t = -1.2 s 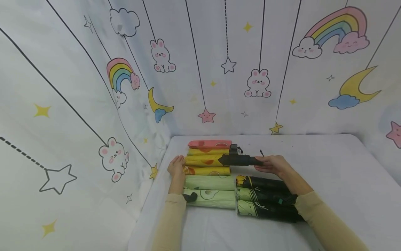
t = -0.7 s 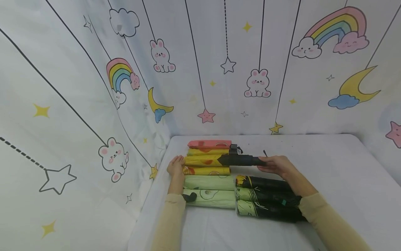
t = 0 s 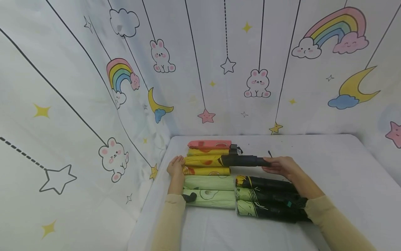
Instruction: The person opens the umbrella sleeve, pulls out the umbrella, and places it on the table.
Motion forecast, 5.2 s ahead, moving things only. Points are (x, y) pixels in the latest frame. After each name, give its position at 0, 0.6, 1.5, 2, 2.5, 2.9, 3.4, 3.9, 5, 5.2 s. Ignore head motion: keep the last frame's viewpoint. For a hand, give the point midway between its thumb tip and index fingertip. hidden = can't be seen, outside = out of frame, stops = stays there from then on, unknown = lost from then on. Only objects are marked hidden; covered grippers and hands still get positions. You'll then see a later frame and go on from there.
black and yellow folded umbrella: (242, 161) (245, 162) (248, 162) (252, 165) (255, 166) (255, 168) (260, 171) (265, 173) (255, 170) (255, 170)
right hand: (266, 160) (270, 160) (274, 162) (281, 163) (286, 165) (289, 168) (295, 171) (299, 173) (298, 171) (291, 165)

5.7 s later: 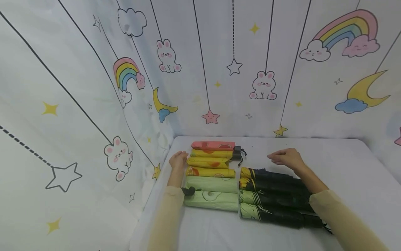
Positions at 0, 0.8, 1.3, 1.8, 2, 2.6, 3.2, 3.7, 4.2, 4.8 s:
right hand: (272, 156) (248, 156) (242, 156) (241, 155) (241, 154) (237, 151) (238, 150) (239, 150) (243, 149) (246, 150)

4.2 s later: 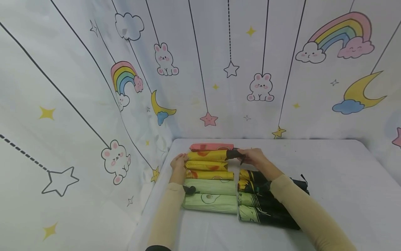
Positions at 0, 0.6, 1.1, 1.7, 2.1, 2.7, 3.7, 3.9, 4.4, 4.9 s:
black and yellow folded umbrella: (234, 153) (235, 154) (237, 154) (240, 154) (241, 155) (243, 155) (247, 156) (249, 156) (251, 157) (253, 157)
right hand: (241, 151) (244, 151) (247, 151) (252, 151) (255, 152) (258, 152) (267, 154) (270, 154) (274, 154) (277, 155)

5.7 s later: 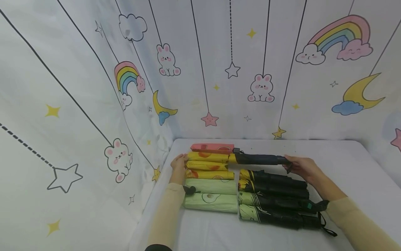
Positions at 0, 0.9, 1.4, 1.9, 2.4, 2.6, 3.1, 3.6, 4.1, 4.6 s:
black and yellow folded umbrella: (259, 159) (266, 165) (265, 166) (254, 156) stops
left hand: (186, 155) (185, 157) (185, 156) (185, 156) (184, 151) (184, 149) (188, 145) stops
right hand: (287, 158) (296, 163) (297, 167) (298, 163) (285, 153) (276, 150) (253, 148) (246, 150) (240, 151) (239, 152)

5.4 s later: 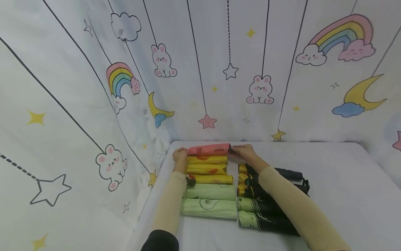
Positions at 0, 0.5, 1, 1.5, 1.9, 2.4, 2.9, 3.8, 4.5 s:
black and pink folded umbrella: (232, 150) (233, 149) (233, 148) (234, 148) (235, 147) (237, 147) (237, 148) (241, 149) (244, 149)
right hand: (234, 148) (235, 147) (237, 145) (240, 145) (242, 144) (244, 145) (247, 145) (253, 146) (257, 147)

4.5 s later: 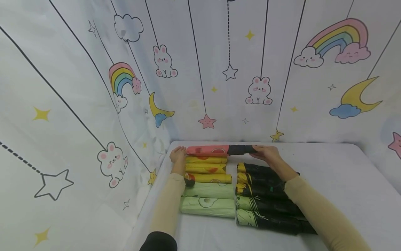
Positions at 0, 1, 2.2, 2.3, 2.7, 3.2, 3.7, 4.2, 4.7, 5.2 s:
black and pink folded umbrella: (242, 149) (245, 149) (249, 151) (250, 151) (254, 152) (257, 153) (263, 156) (268, 161) stops
right hand: (256, 147) (262, 147) (269, 148) (271, 149) (278, 149) (285, 151) (292, 154) (297, 159) (297, 161) unknown

